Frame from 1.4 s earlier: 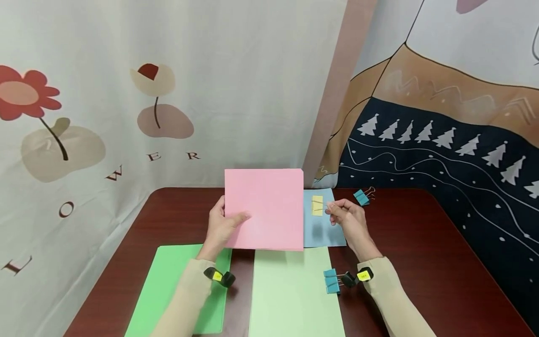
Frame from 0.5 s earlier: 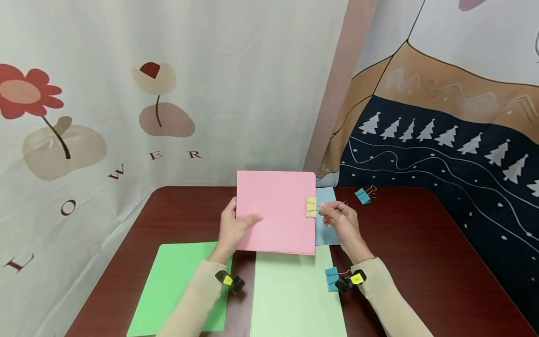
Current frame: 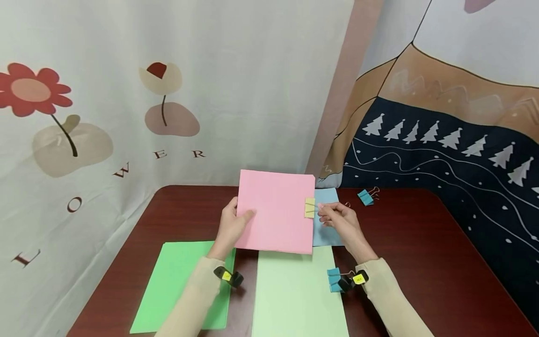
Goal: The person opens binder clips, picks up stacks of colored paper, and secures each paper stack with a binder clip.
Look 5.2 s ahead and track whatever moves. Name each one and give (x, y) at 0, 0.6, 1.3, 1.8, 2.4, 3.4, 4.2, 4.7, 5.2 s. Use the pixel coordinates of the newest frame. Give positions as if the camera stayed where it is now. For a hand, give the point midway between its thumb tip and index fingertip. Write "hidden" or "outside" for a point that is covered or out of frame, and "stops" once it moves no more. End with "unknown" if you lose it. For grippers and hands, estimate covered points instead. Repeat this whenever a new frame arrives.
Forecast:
pink paper stack: (275, 212) (256, 204) (227, 203) (212, 203) (201, 209) (202, 213) (206, 210) stops
yellow binder clip: (310, 208) (290, 201) (260, 197) (244, 197) (233, 203) stops
left hand: (245, 206) (223, 197) (196, 196) (182, 198) (172, 203) (167, 207) (168, 215) (172, 238) (171, 260)
right hand: (314, 206) (293, 201) (263, 198) (246, 196) (232, 202) (234, 197) (283, 174) (323, 180) (356, 184)

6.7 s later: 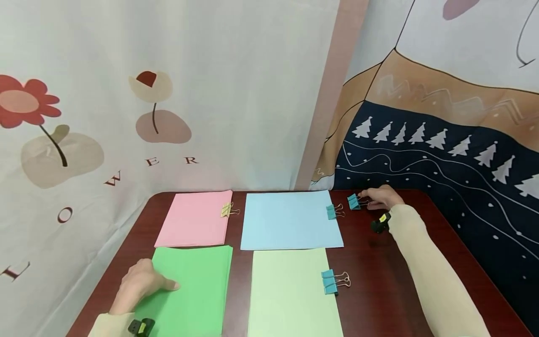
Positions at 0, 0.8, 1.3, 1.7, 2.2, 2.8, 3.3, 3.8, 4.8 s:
bright green paper stack: (185, 292) (189, 289) (193, 284) (193, 278) (191, 266) (210, 249) (228, 235) (243, 223) (260, 225)
blue binder clip: (354, 201) (353, 204) (354, 202) (354, 201) (354, 198) (348, 201) (338, 205) (329, 207) (311, 217)
left hand: (157, 282) (165, 269) (168, 259) (169, 255) (168, 247) (182, 226) (200, 218) (215, 207) (232, 208)
right hand: (357, 197) (354, 199) (356, 197) (357, 195) (358, 194) (353, 197) (343, 201) (335, 204) (318, 215)

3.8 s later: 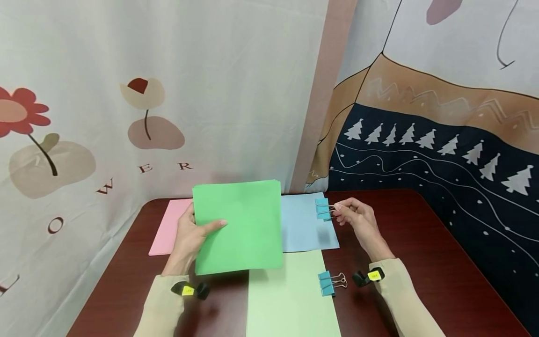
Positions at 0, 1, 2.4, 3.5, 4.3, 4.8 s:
bright green paper stack: (238, 227) (255, 228) (239, 233) (183, 282) (176, 302) (177, 302)
blue binder clip: (323, 209) (306, 219) (276, 225) (225, 272) (218, 290) (219, 291)
left hand: (210, 212) (227, 213) (205, 213) (152, 255) (144, 285) (143, 276)
right hand: (330, 205) (313, 217) (282, 226) (229, 272) (223, 290) (226, 280)

